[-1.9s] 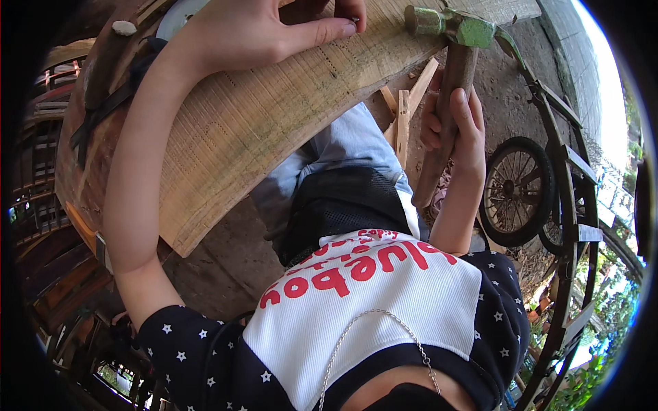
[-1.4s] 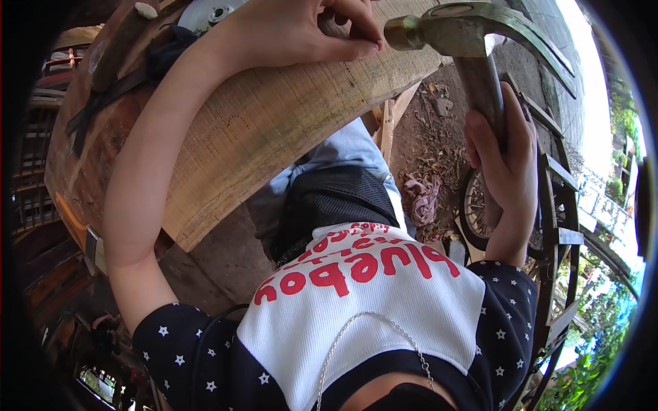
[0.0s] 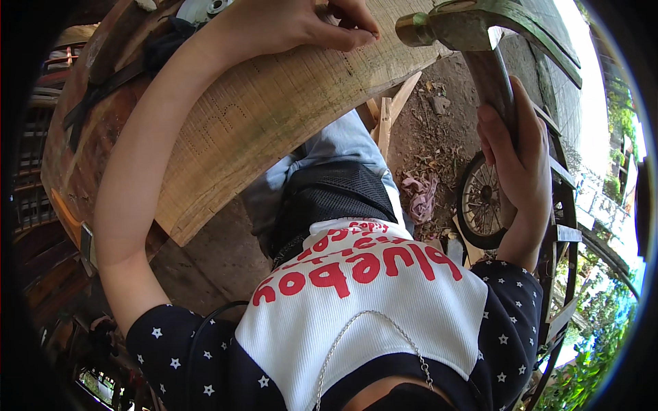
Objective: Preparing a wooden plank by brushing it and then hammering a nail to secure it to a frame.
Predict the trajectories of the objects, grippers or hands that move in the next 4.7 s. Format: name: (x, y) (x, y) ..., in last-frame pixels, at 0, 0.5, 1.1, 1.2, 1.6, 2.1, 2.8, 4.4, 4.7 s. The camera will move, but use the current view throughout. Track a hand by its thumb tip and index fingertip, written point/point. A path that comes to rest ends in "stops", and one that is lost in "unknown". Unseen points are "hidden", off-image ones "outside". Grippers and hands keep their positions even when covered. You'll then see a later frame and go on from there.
small metal nail: (376, 37) (378, 37) (386, 20) (389, 31) (376, 34) stops
left hand: (364, 40)/(368, 26) (360, 44)/(365, 24) (378, 30)/(381, 17) (370, 35)/(379, 26) (354, 32)/(374, 31) (359, 35)/(378, 31) (358, 38)/(368, 30) (353, 35)/(377, 29) (356, 36)/(371, 28)

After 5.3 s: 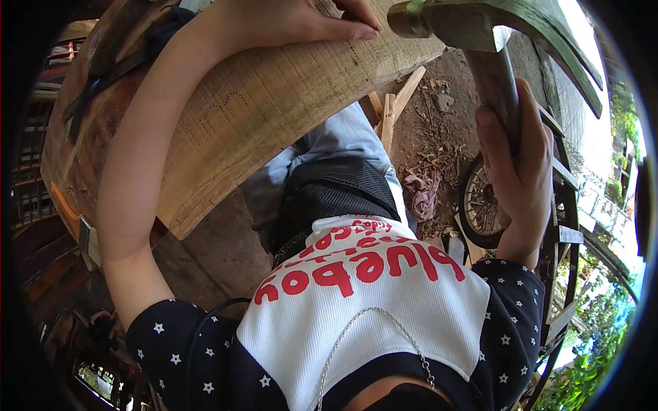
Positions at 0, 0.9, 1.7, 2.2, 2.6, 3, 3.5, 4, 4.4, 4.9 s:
claw hammer with green head and wooden handle: (489, 66) (497, 55) (486, 61) (485, 59) (466, 58) (462, 55) (500, 51) (492, 56) stops
left hand: (362, 34)/(370, 22) (363, 37)/(366, 20) (364, 36)/(376, 19) (362, 42)/(373, 23) (361, 36)/(364, 19) (362, 35)/(359, 21) (375, 11)/(380, 0) (370, 33)/(379, 23) (365, 36)/(372, 24) (364, 37)/(363, 24)
right hand: (469, 107)/(479, 85) (480, 101)/(487, 83) (474, 103)/(479, 91) (473, 102)/(479, 87) (457, 104)/(470, 80) (460, 104)/(469, 66) (482, 99)/(487, 78) (476, 104)/(484, 80) (473, 105)/(481, 81) (462, 103)/(474, 54)

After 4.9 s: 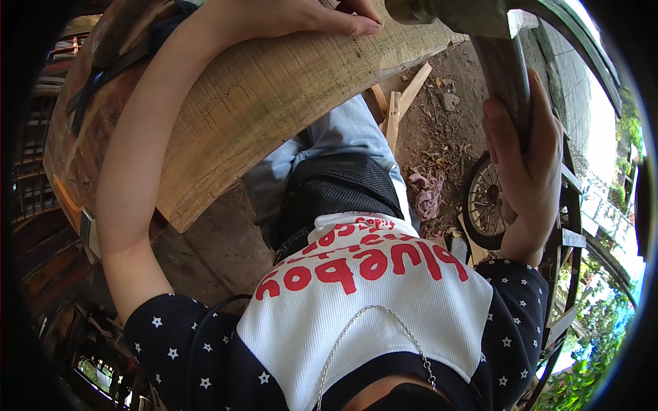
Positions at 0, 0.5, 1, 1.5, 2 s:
claw hammer with green head and wooden handle: (500, 55) (489, 53) (487, 58) (491, 60) (469, 46)
small metal nail: (380, 27) (382, 26) (397, 24) (385, 22) hidden
left hand: (370, 31)/(369, 18) (372, 31)/(376, 16) (384, 22)/(392, 7) (371, 32)/(379, 14) (356, 31)/(363, 15)
right hand: (468, 99)/(481, 50) (473, 99)/(483, 75) (477, 101)/(484, 83) (479, 102)/(485, 85) (463, 95)/(474, 47)

